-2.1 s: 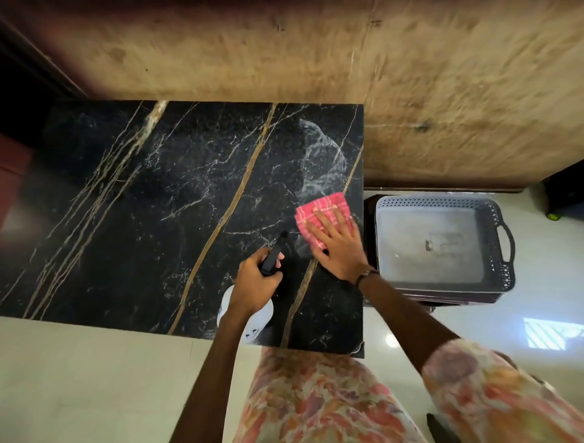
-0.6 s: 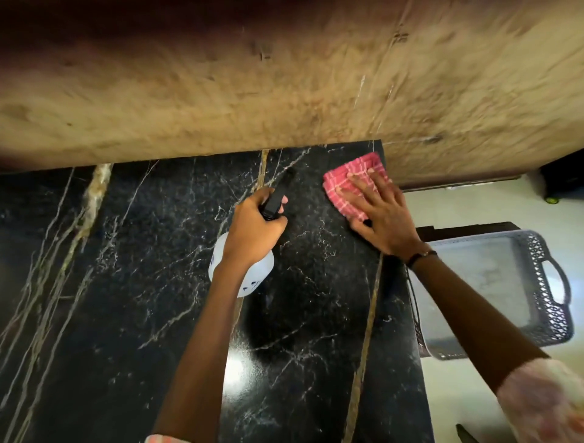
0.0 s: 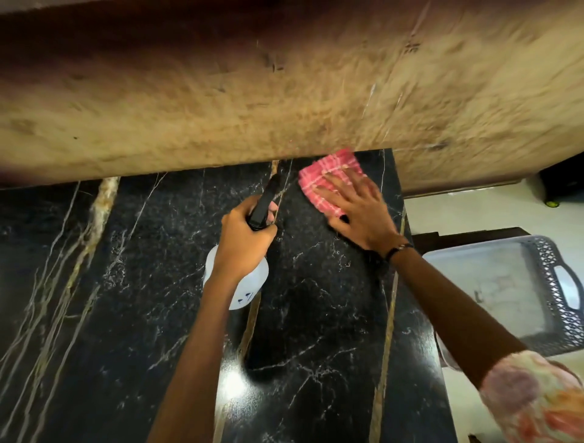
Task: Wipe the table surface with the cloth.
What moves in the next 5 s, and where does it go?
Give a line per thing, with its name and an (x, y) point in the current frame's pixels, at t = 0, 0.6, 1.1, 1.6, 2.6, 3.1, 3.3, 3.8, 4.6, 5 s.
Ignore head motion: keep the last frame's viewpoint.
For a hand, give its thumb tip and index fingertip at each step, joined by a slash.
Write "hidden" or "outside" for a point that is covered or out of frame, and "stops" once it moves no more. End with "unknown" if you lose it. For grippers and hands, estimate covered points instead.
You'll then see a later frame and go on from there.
pink checked cloth: (330, 181) (269, 186) (159, 175) outside (65, 188) (231, 169) (297, 162) (387, 161) (409, 237) (422, 268)
white spray bottle with black nozzle: (240, 265) (211, 286) (46, 324) outside outside (134, 301) (198, 292) (292, 294) (368, 338) (418, 331)
left hand: (270, 227)/(279, 211) (235, 245)/(240, 232) (71, 273)/(69, 259) outside outside (156, 253)/(149, 237) (217, 243)/(217, 228) (311, 249)/(324, 231) (405, 299)/(406, 280) (436, 293)/(447, 284)
right hand: (328, 213)/(321, 186) (268, 219)/(257, 194) (145, 208)/(143, 178) outside (49, 209)/(48, 176) (216, 189)/(221, 161) (282, 180)/(290, 155) (363, 185)/(376, 155) (396, 258)/(409, 229) (411, 288)/(419, 254)

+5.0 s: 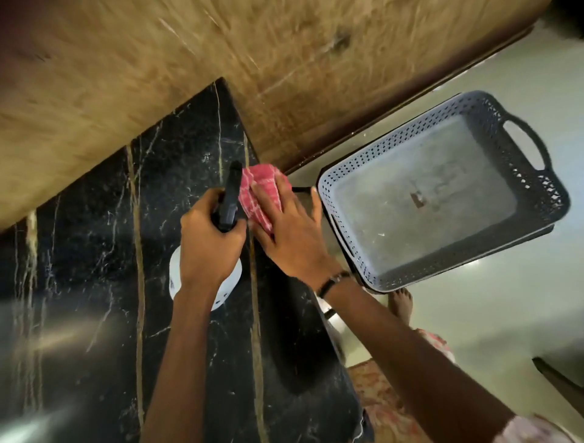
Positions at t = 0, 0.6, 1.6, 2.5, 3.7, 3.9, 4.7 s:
pink checked cloth: (263, 194) (249, 149) (284, 234) (335, 389) (298, 423) (258, 436) outside
white spray bottle with black nozzle: (209, 263) (212, 246) (245, 320) outside outside outside outside
left hand: (240, 216)/(243, 203) (235, 196)/(238, 185) (275, 269)/(277, 258) outside outside outside outside
right hand: (252, 219)/(255, 180) (234, 177)/(236, 141) (272, 270)/(271, 227) (332, 419)/(330, 371) (333, 419)/outside (296, 432)/outside outside

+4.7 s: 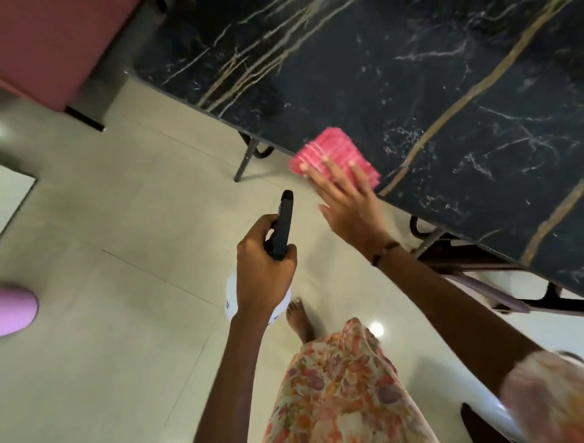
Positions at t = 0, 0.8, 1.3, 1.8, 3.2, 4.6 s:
pink checked cloth: (334, 161) (166, 77) (144, 67) (153, 10) outside outside
white spray bottle with black nozzle: (261, 285) (141, 216) (70, 150) (35, 74) outside outside
left hand: (284, 248)/(288, 229) (163, 178)/(165, 160) (93, 115)/(98, 95) (68, 36)/(78, 33) outside outside
right hand: (324, 201)/(308, 170) (186, 122)/(150, 87) (160, 108)/(134, 84) (141, 28)/(154, 30) outside outside

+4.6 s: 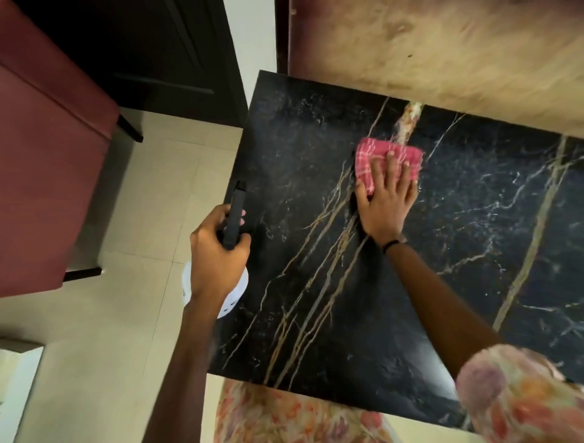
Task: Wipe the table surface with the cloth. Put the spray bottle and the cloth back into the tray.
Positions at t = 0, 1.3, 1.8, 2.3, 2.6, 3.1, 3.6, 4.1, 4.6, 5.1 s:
pink checked cloth: (388, 164) (229, 327) (311, 342) (297, 356) stops
white spray bottle with black nozzle: (218, 272) outside (173, 397) (215, 382) (221, 363) (264, 383) outside outside outside outside
left hand: (244, 232)/(245, 214) (170, 400)/(169, 387) (193, 369)/(190, 351) (236, 363)/(221, 335) (236, 367)/(207, 323) (278, 409)/(260, 360) outside outside outside outside
right hand: (358, 183)/(376, 161) (220, 370)/(215, 337) (286, 376)/(302, 339) (266, 388)/(286, 347) (261, 395)/(280, 342) (249, 413)/(274, 350) outside/(540, 432) outside outside outside

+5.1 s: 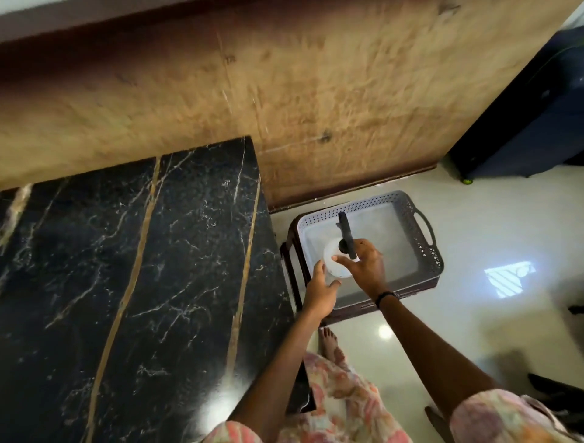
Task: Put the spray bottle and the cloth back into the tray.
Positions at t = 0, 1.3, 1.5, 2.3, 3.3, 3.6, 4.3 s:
pink checked cloth: outside outside outside outside (145, 333) (321, 264) (383, 246)
white spray bottle with black nozzle: (339, 256) (327, 268) (327, 268) (327, 268) (327, 268) (332, 264) (341, 256)
left hand: (338, 281)/(324, 259) (139, 325)/(141, 314) (5, 401)/(9, 386) outside (124, 328)/(134, 306) (288, 272)/(290, 261) (353, 262)/(349, 244)
right hand: (335, 258)/(341, 246) (168, 304)/(148, 295) (51, 364)/(37, 361) outside (137, 344)/(148, 319) (323, 271)/(321, 254) (392, 254)/(390, 245)

